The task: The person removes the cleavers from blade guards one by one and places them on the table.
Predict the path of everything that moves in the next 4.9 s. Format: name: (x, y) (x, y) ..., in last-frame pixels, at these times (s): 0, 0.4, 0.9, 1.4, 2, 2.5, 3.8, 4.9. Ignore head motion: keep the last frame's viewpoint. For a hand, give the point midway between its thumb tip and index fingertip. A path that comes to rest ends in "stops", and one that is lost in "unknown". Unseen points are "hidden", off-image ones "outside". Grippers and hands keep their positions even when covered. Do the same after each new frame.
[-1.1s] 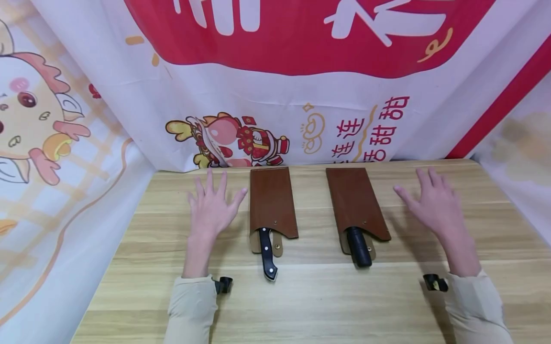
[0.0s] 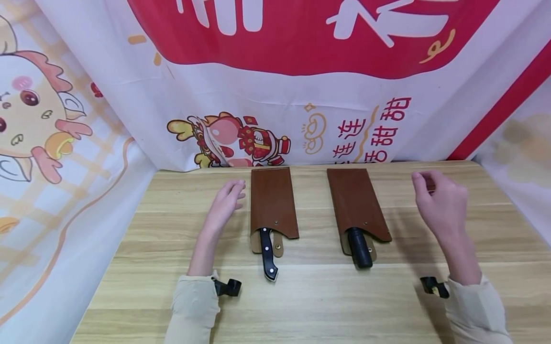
right hand: (412, 174) (409, 174) (395, 175) (373, 174) (355, 174) (333, 178) (286, 214) (271, 232)

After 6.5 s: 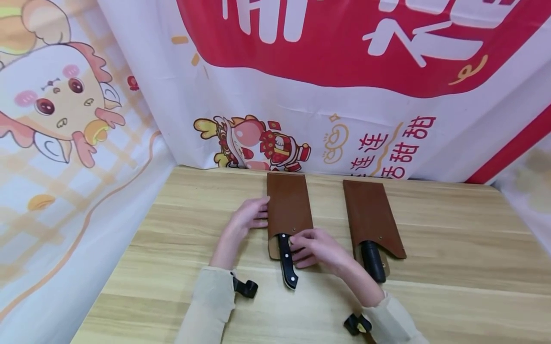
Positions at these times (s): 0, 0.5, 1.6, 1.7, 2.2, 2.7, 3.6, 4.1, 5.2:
brown leather blade guard: (289, 205) (294, 202) (282, 197) (280, 196) (279, 195) (278, 183) (285, 184) (283, 186) (255, 177)
silver cleaver with riveted black handle: (285, 249) (288, 246) (305, 232) (306, 231) (321, 220) (327, 206) (339, 196) (339, 197) (341, 191)
left hand: (266, 201) (276, 210) (258, 188) (257, 188) (262, 191) (260, 187) (269, 190) (267, 190) (240, 182)
right hand: (286, 240) (286, 242) (302, 236) (304, 234) (318, 219) (338, 202) (356, 193) (356, 192) (375, 190)

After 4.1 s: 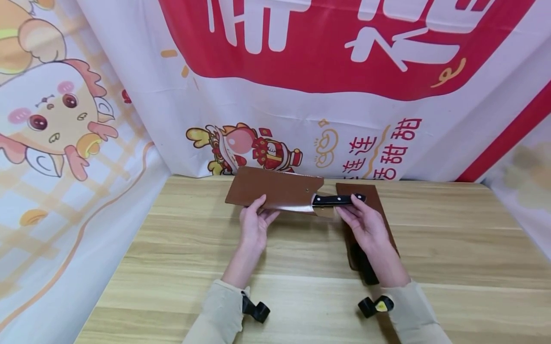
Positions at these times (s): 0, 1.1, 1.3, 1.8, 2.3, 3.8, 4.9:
brown leather blade guard: (274, 190) (246, 182) (241, 182) (225, 180) (220, 180) (245, 189) (264, 200)
silver cleaver with riveted black handle: (328, 200) (330, 194) (330, 192) (326, 185) (326, 175) (297, 204) (319, 200)
left hand: (260, 195) (233, 188) (229, 188) (212, 186) (208, 186) (222, 177) (242, 185)
right hand: (347, 195) (364, 191) (369, 191) (380, 188) (380, 188) (315, 237) (311, 231)

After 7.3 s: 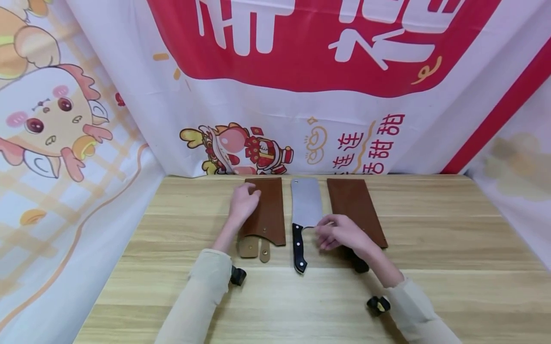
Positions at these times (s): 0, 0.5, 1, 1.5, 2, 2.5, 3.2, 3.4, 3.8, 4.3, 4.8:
black cleaver with round handle: (358, 262) (358, 262) (358, 262) (358, 262) (358, 262) (358, 262) (358, 262) (360, 241) (360, 238) (361, 234) (371, 235)
left hand: (253, 188) (285, 187) (314, 193) (329, 199) (333, 205) (334, 210) (336, 212) (337, 211) (338, 210) (339, 204) (332, 198)
right hand: (311, 228) (340, 219) (356, 223) (360, 227) (359, 232) (356, 241) (353, 249) (354, 249) (356, 244) (354, 243) (360, 242)

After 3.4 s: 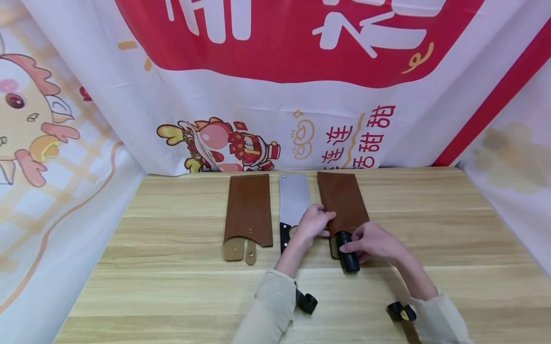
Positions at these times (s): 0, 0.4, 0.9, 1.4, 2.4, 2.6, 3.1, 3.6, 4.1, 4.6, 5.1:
brown leather blade guard: (343, 203) (344, 200) (344, 199) (337, 199) (326, 188) (325, 186) (320, 186) (317, 182) (316, 184) (318, 184) (322, 181)
black cleaver with round handle: (346, 246) (346, 243) (347, 239) (358, 240) (379, 207) (380, 201) (378, 194) (373, 193) (371, 198) (371, 198) (375, 194)
left hand: (326, 209) (327, 208) (328, 201) (321, 196) (299, 187) (299, 187) (301, 190) (297, 186) (298, 189) (298, 188) (298, 185)
right hand: (343, 249) (345, 245) (342, 244) (349, 243) (374, 201) (391, 193) (391, 193) (386, 190) (379, 194) (381, 195) (389, 189)

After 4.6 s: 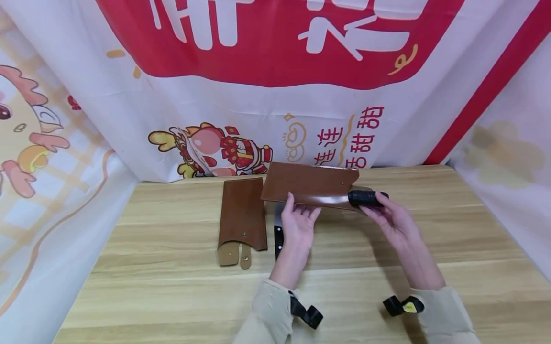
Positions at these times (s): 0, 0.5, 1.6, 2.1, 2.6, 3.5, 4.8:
brown leather blade guard: (309, 185) (313, 183) (288, 173) (289, 175) (285, 177) (290, 178) (286, 176)
black cleaver with round handle: (362, 198) (366, 195) (362, 183) (361, 185) (357, 187) (363, 189) (343, 212)
left hand: (291, 191) (290, 187) (263, 181) (278, 180) (274, 182) (280, 183) (267, 178)
right hand: (372, 194) (379, 188) (390, 184) (391, 186) (386, 188) (387, 189) (351, 228)

